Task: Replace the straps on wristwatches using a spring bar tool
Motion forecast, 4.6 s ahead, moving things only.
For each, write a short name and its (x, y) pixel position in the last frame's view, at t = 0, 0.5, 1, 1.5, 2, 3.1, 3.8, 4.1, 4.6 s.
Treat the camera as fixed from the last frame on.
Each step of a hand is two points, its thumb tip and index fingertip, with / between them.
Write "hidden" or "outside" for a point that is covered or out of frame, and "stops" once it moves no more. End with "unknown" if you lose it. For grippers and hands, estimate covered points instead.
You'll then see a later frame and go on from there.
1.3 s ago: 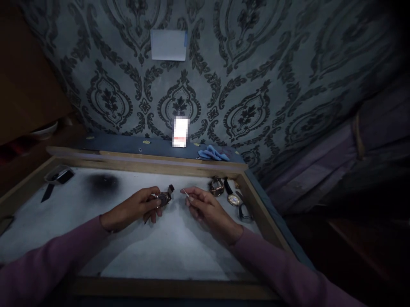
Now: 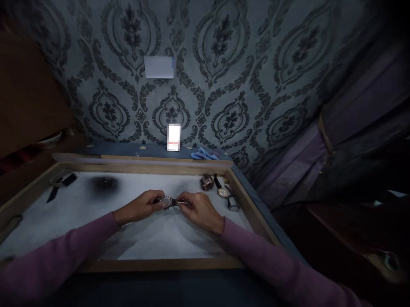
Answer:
right hand: (181, 204)/(176, 205) (177, 205)/(176, 211) (177, 204)/(176, 213) (177, 204)/(176, 213) (177, 204)/(178, 213) (178, 204)/(176, 211) (178, 204)/(174, 209) stops

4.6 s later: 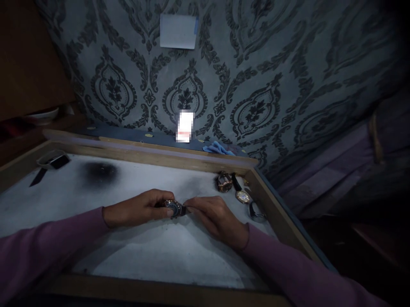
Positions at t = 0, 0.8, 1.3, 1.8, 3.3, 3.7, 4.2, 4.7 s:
round metal wristwatch with long mesh strap: (173, 208) (173, 208) (172, 209) (172, 209) (166, 196) stops
mesh watch strap half with clasp: (184, 210) (185, 210) (184, 210) (185, 211) (191, 243) (188, 246) (191, 221) (197, 213)
thin silver spring bar tool: (186, 207) (187, 206) (186, 205) (185, 206) (189, 215) (193, 239) (196, 219) (202, 203)
left hand: (180, 213)/(173, 217) (182, 213)/(174, 216) (182, 213)/(173, 216) (179, 213)/(172, 217) (174, 199)/(168, 204) (175, 201)/(168, 206) (176, 201)/(166, 205) (174, 196)/(166, 200)
right hand: (190, 208)/(183, 211) (190, 206)/(184, 213) (189, 206)/(183, 214) (188, 206)/(184, 215) (188, 215)/(188, 223) (191, 240)/(187, 236) (198, 222)/(198, 221) (201, 204)/(201, 207)

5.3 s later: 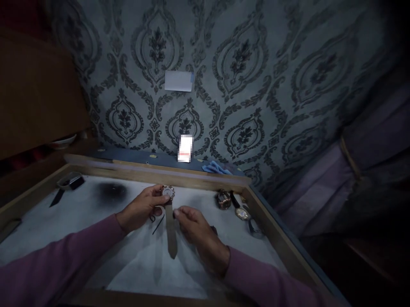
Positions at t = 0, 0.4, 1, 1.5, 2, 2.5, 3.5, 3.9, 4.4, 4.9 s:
round metal wristwatch with long mesh strap: (168, 193) (166, 199) (168, 205) (170, 206) (170, 206) (170, 205) (170, 207) stops
left hand: (174, 196)/(171, 195) (175, 205)/(172, 195) (178, 204)/(172, 208) (178, 205)/(173, 209) (179, 205)/(173, 209) (178, 204)/(173, 209) (179, 205)/(173, 210) (182, 213)/(175, 211) (180, 212)/(176, 212) (179, 213)/(174, 215)
right hand: (171, 205)/(176, 220) (173, 211)/(177, 223) (175, 215)/(181, 226) (182, 208)/(182, 217) (181, 209)/(182, 220) (181, 208)/(186, 222) (182, 211)/(184, 225) (182, 213)/(177, 223) (182, 213)/(175, 219) unknown

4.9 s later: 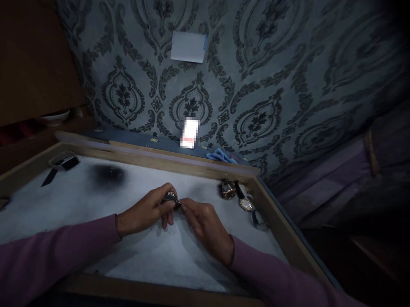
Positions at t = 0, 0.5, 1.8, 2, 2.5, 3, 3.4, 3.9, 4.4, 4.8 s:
round metal wristwatch with long mesh strap: (170, 198) (170, 199) (172, 198) (172, 199) (171, 204) (170, 208) (171, 206) (172, 204) stops
left hand: (181, 202)/(175, 204) (181, 204)/(176, 205) (184, 205)/(179, 203) (185, 206)/(181, 200) (182, 213)/(172, 213) (182, 218)/(172, 216) (182, 216)/(172, 215) (183, 212)/(174, 213) stops

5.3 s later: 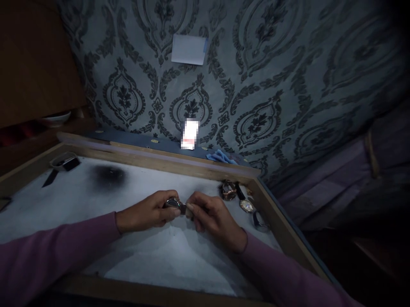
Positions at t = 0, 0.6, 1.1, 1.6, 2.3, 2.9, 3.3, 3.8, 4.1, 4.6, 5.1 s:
right hand: (185, 204)/(190, 216) (186, 204)/(190, 217) (185, 209)/(190, 222) (191, 212)/(192, 226) (186, 209)/(190, 220) (185, 206)/(185, 216) (189, 205)/(183, 199) (190, 201)/(187, 205) (188, 202)/(185, 209) (189, 204)/(184, 214) (188, 204)/(183, 212)

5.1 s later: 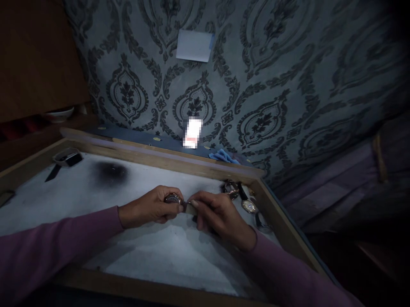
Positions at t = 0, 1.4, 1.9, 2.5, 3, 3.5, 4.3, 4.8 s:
round metal wristwatch with long mesh strap: (173, 199) (172, 205) (173, 205) (177, 198) (178, 194) (176, 189) (172, 184) (173, 186)
mesh watch strap half with clasp: hidden hidden hidden hidden (204, 254) (204, 254) (198, 247) (202, 234)
thin silver spring bar tool: (190, 202) (186, 208) (185, 209) (192, 201) (191, 199) (192, 201) (202, 259) (209, 229)
left hand: (188, 209)/(180, 209) (191, 214)/(179, 215) (189, 216)/(178, 216) (181, 209)/(186, 199) (183, 200)/(182, 204) (180, 191)/(185, 193) (178, 187)/(177, 191) (179, 190)/(177, 193)
right hand: (191, 202)/(185, 211) (191, 210)/(187, 221) (190, 210)/(188, 223) (191, 198)/(192, 212) (190, 197)/(191, 211) (192, 198)/(193, 208) (203, 255)/(211, 278) (207, 225)/(213, 241)

